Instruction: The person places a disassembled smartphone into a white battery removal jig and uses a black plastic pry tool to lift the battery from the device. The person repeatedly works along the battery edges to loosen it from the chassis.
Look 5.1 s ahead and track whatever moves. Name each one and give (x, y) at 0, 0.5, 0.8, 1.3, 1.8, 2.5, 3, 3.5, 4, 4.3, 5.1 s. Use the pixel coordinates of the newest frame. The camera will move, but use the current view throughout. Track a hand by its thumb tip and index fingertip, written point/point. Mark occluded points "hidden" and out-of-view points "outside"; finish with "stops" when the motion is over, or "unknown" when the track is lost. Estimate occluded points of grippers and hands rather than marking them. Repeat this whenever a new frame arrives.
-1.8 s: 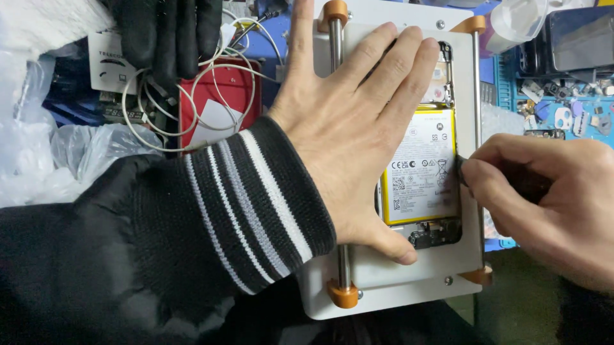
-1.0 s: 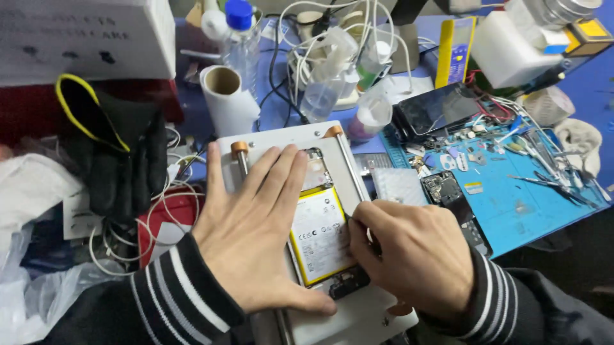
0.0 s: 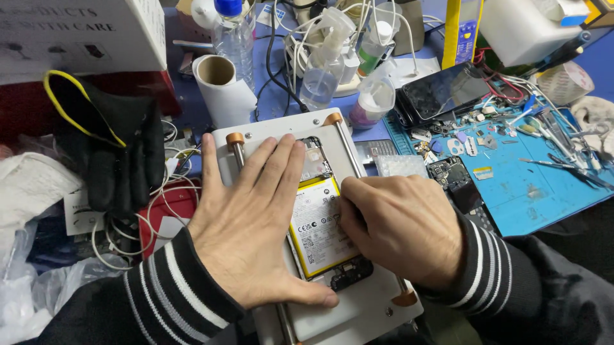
black plastic pry tool: (363, 214) (361, 205) (360, 195) (373, 191) (348, 192) (357, 182) (380, 183) (370, 190) (351, 186) (368, 190) (377, 192)
right hand: (348, 209)/(365, 210) (347, 200)/(361, 204) (349, 197)/(363, 206) (339, 178)/(377, 190) (364, 189)/(376, 193) (354, 194)/(361, 187) (355, 199)/(364, 177) (348, 206)/(399, 190) (346, 188)/(368, 195) (348, 194)/(386, 193) (357, 197)/(375, 200)

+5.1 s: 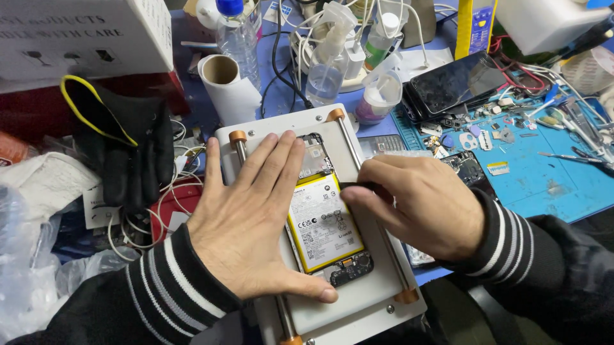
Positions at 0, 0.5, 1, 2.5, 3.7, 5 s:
black plastic pry tool: (374, 190) (363, 190) (355, 190) hidden (351, 177) (361, 182)
left hand: (330, 297)/(292, 145) (331, 297)/(294, 145) (332, 296)/(295, 146) (332, 300)/(292, 145) (334, 305)/(286, 151) (338, 309)/(287, 155)
right hand: (353, 195)/(372, 198) (356, 201)/(378, 202) (366, 195)/(375, 195) (332, 185)/(356, 189) (334, 187)/(358, 180) (350, 189)/(355, 185)

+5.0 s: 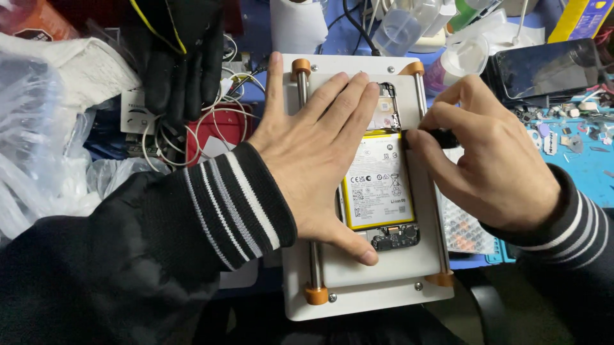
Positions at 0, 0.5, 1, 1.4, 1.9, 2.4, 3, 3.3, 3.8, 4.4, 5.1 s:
black plastic pry tool: (438, 138) (433, 150) (444, 138) (444, 143) (433, 146) (430, 150) (430, 152) (434, 156) (435, 163) (445, 164) (444, 141)
left hand: (375, 261)/(368, 86) (376, 261)/(368, 85) (373, 266)/(366, 86) (374, 267)/(362, 87) (372, 265)/(362, 84) (371, 267)/(361, 88) (371, 270)/(362, 87) (373, 271)/(362, 87) (376, 274)/(361, 86) (377, 274)/(363, 90) (373, 267)/(369, 91)
right hand: (423, 143)/(429, 140) (416, 137)/(419, 141) (421, 142)/(418, 153) (421, 146)/(418, 156) (412, 148)/(409, 151) (410, 154)/(409, 160) (409, 151)/(411, 161) (410, 160)/(413, 171) (415, 166)/(417, 179) (419, 171)/(425, 196) (423, 146)/(419, 146)

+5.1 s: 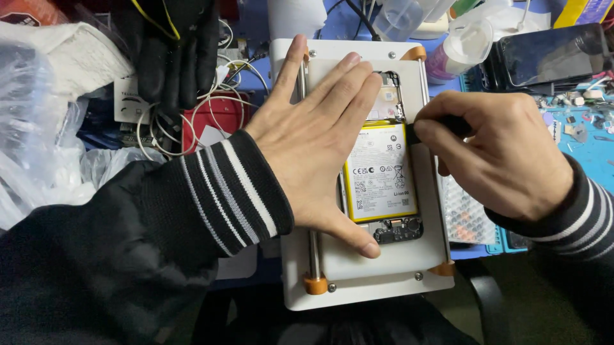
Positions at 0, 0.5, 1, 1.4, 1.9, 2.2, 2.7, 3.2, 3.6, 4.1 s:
black plastic pry tool: (447, 127) (443, 129) (457, 169) (448, 171) (430, 150) (440, 154) (432, 157) (435, 161) (444, 170) (450, 165)
left hand: (373, 255)/(371, 74) (373, 255)/(370, 73) (375, 259)/(368, 74) (374, 258)/(370, 72) (363, 245)/(370, 66) (362, 245)/(372, 65) (363, 244)/(376, 63) (367, 244)/(374, 65) (374, 248)/(375, 65) (374, 247)/(373, 67)
right hand: (426, 132)/(421, 133) (422, 136)/(420, 142) (429, 173)/(424, 196) (432, 178)/(438, 179) (418, 150)/(428, 153) (427, 162)/(437, 161) (420, 148)/(437, 156) (418, 163)/(430, 164) (422, 165)/(428, 172) (424, 165)/(430, 174)

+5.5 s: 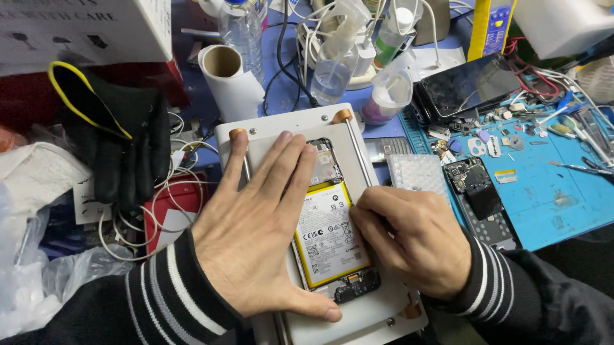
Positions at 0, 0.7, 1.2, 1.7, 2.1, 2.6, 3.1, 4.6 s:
black plastic pry tool: (383, 223) (378, 212) (359, 212) (385, 204) (375, 206) (383, 212) (389, 231) (406, 245)
left hand: (335, 315)/(306, 149) (339, 327)/(307, 160) (339, 332)/(301, 166) (343, 336)/(300, 165) (343, 335)/(298, 165) (345, 339)/(300, 166) (348, 340)/(297, 166) (352, 342)/(300, 167)
right hand: (360, 218)/(370, 225) (359, 206)/(368, 211) (373, 199)/(375, 192) (365, 214)/(365, 216) (360, 212)/(360, 212) (367, 220)/(369, 231) (374, 241)/(370, 245) (385, 254)/(390, 270)

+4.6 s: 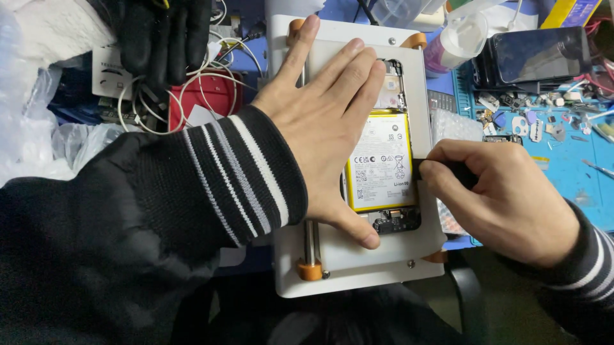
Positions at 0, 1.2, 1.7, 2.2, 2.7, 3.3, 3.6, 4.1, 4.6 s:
black plastic pry tool: (457, 172) (449, 140) (437, 138) (443, 137) (438, 123) (439, 141) (441, 147) (439, 144) (438, 135)
left hand: (372, 252)/(373, 60) (361, 235)/(384, 55) (368, 240)/(381, 58) (368, 240)/(374, 56) (375, 239)/(371, 54) stops
right hand: (431, 177)/(428, 194) (438, 155)/(450, 142) (456, 144)/(464, 151) (426, 163)/(432, 172) (425, 148)/(429, 154) (420, 157)/(425, 173) (421, 160)/(423, 171) (418, 157)/(424, 170) (419, 149)/(432, 165)

